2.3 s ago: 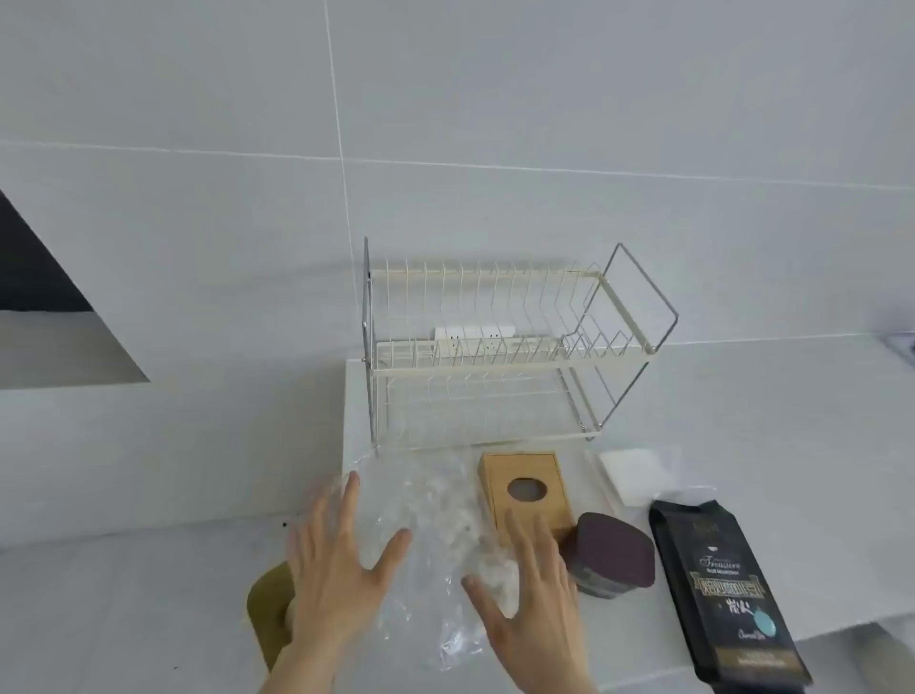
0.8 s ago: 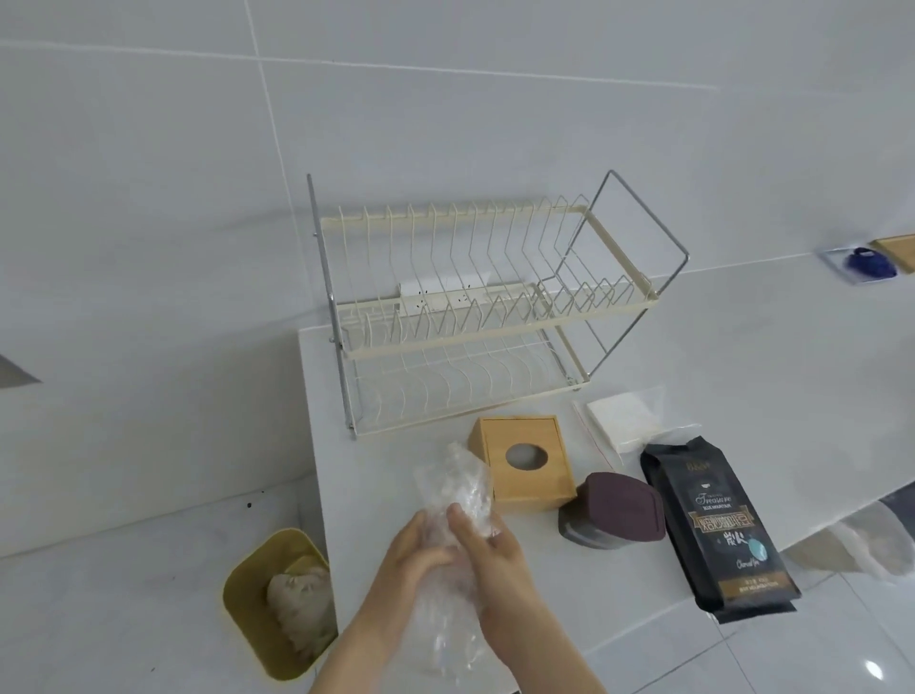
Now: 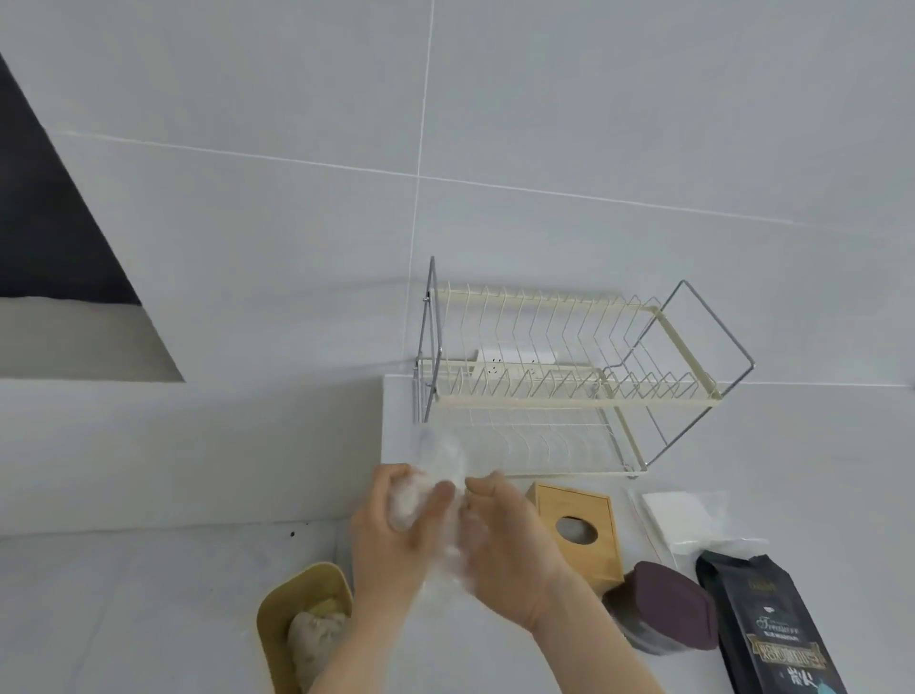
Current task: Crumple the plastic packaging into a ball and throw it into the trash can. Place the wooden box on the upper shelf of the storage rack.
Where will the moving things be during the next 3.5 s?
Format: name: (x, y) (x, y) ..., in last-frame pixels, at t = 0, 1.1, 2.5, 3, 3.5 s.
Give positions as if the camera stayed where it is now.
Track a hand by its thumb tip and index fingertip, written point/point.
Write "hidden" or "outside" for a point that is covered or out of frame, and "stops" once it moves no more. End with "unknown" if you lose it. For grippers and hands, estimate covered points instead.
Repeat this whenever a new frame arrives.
clear plastic packaging: (433, 508) (350, 581) (323, 638) (323, 638) hidden
left hand: (446, 484)/(420, 481) (416, 576)/(366, 510) (302, 632)/(274, 613) (273, 566)/(248, 538) (486, 495)/(457, 468)
right hand: (453, 488)/(429, 505) (383, 535)/(376, 524) (311, 614)/(327, 582) (292, 557)/(298, 514) (529, 507)/(523, 474)

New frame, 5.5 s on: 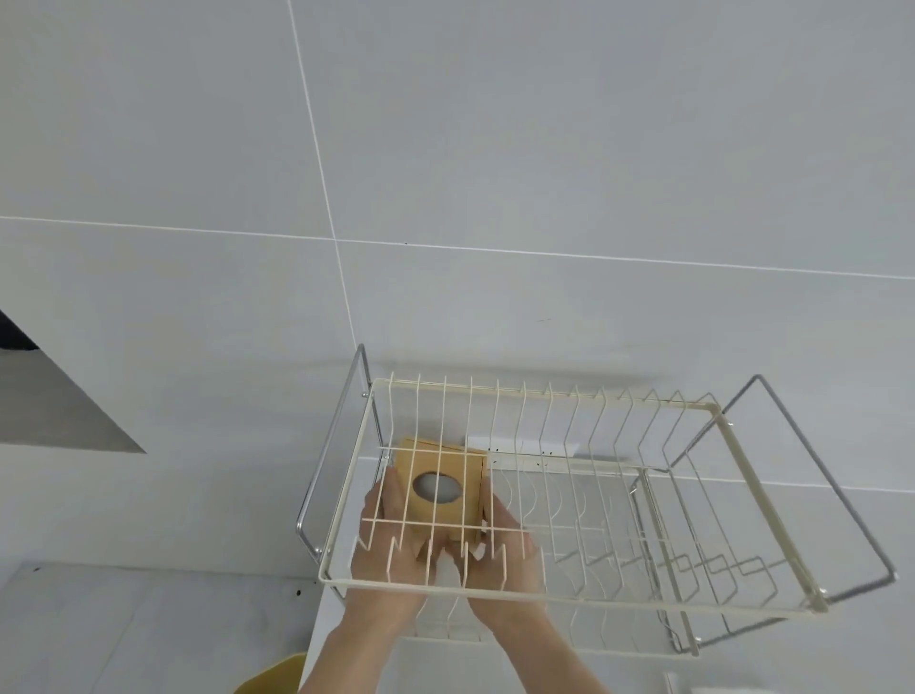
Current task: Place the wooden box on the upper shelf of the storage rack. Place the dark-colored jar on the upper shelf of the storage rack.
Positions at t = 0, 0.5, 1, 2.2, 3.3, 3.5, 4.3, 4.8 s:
dark maroon cocoa jar: hidden hidden hidden outside (441, 408) (431, 408) (432, 427) (429, 426)

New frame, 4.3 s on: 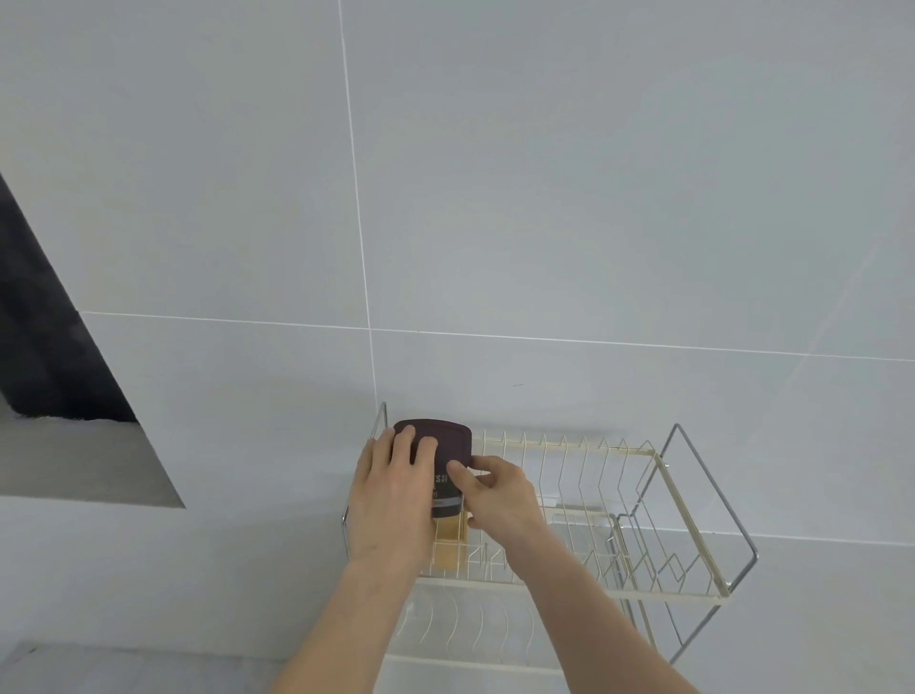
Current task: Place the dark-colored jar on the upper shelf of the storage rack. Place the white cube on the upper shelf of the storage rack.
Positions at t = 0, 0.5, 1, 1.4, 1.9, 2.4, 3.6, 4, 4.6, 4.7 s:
white block in clear bag: outside outside outside outside outside outside hidden hidden (544, 542) (544, 542)
left hand: (411, 528)/(423, 463) (378, 518)/(408, 460) (508, 510)/(490, 463) outside outside outside unknown
right hand: (448, 460)/(458, 459) (451, 477)/(462, 477) (566, 464)/(562, 467) (859, 622)/(852, 648) outside outside unknown

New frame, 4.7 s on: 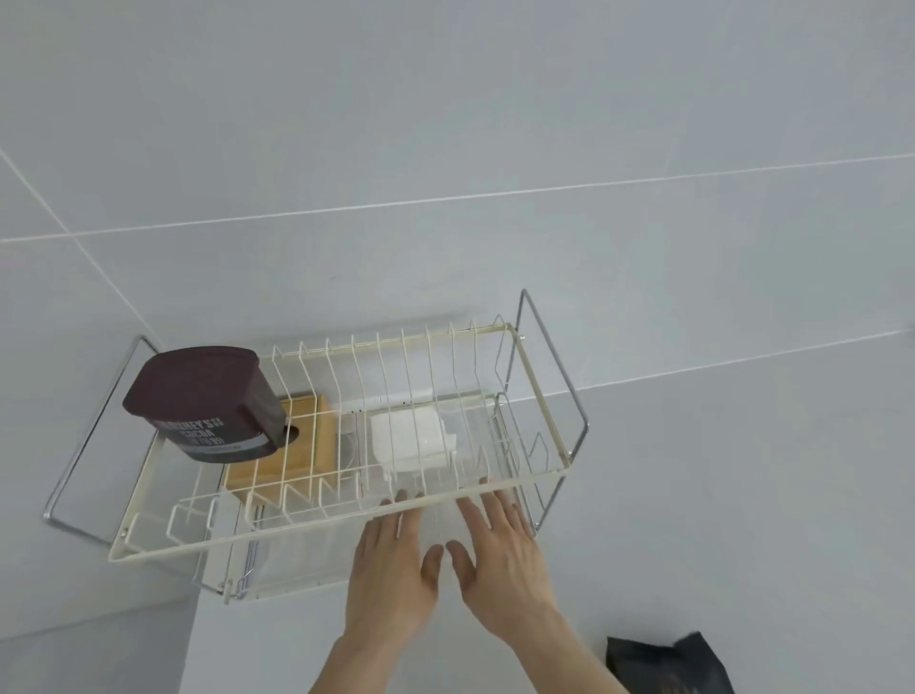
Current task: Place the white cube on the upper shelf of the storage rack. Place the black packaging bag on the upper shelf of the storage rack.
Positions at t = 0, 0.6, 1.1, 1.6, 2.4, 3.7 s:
black coffee bag: (669, 667) (669, 667) outside outside (533, 287) (424, 327)
left hand: (437, 533)/(422, 481) outside/(557, 648) outside outside/(657, 689) (530, 333)/(480, 237) (412, 370)/(380, 351)
right hand: (452, 539)/(463, 492) outside/(684, 669) outside outside (557, 307)/(607, 236) (443, 351)/(464, 346)

